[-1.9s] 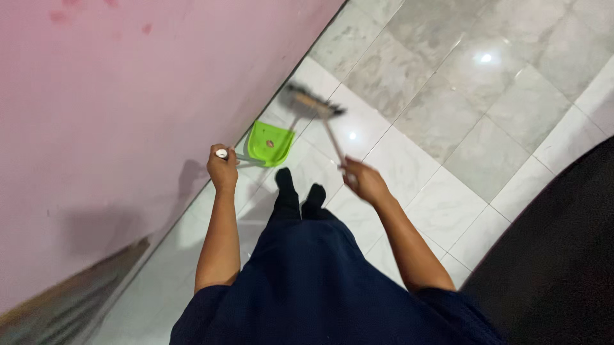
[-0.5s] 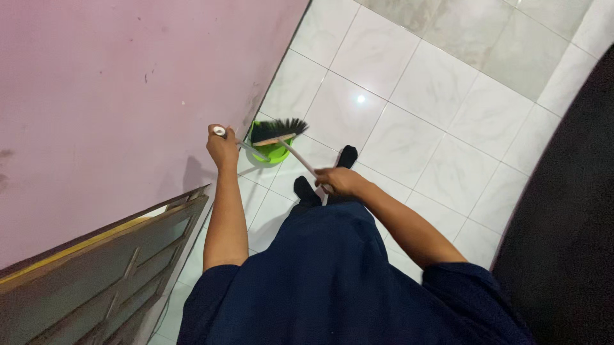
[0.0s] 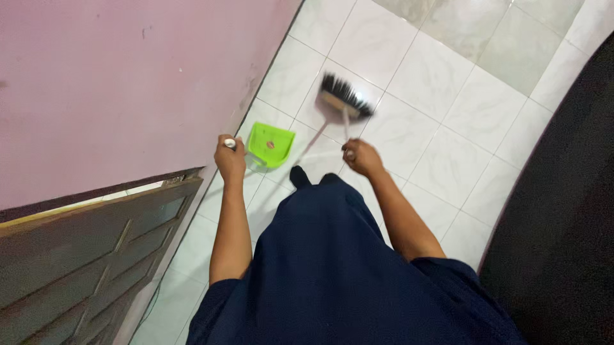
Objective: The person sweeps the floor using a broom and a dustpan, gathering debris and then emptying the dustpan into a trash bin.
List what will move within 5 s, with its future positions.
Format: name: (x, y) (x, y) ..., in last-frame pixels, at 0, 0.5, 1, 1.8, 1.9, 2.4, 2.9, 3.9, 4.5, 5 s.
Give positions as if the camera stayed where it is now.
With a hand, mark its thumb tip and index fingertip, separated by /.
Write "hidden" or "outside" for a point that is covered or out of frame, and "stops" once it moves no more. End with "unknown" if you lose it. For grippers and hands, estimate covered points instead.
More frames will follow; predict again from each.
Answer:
green long-handled dustpan: (270, 146) (258, 153) (251, 192) (237, 236) (239, 236) (292, 178) (393, 87) outside outside outside
broom with black bristles: (343, 102) (284, 91) (247, 178) (241, 238) (242, 251) (339, 194) (417, 174) outside outside outside
left hand: (239, 140)/(235, 144) (228, 175)/(223, 179) (217, 187)/(213, 192) (210, 236)/(207, 238) (212, 237)/(211, 238) (242, 201)/(240, 198) (318, 148)/(316, 142) outside outside outside
right hand: (344, 158)/(343, 152) (344, 160)/(341, 155) (301, 200)/(294, 196) (283, 245)/(278, 241) (292, 255)/(287, 251) (366, 216)/(365, 215) (450, 182)/(449, 182) outside outside outside

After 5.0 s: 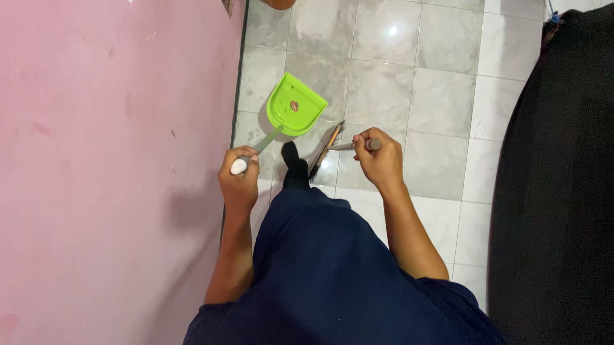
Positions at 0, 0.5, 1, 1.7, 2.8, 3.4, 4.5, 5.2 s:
green long-handled dustpan: (294, 106) (283, 4) outside outside (280, 32) (273, 65) (259, 62) (259, 62)
broom with black bristles: (327, 149) outside outside outside outside outside outside outside
left hand: (255, 158)/(252, 155) outside outside outside outside outside outside outside
right hand: (355, 136)/(358, 144) (353, 4)/(356, 10) outside outside outside outside outside outside

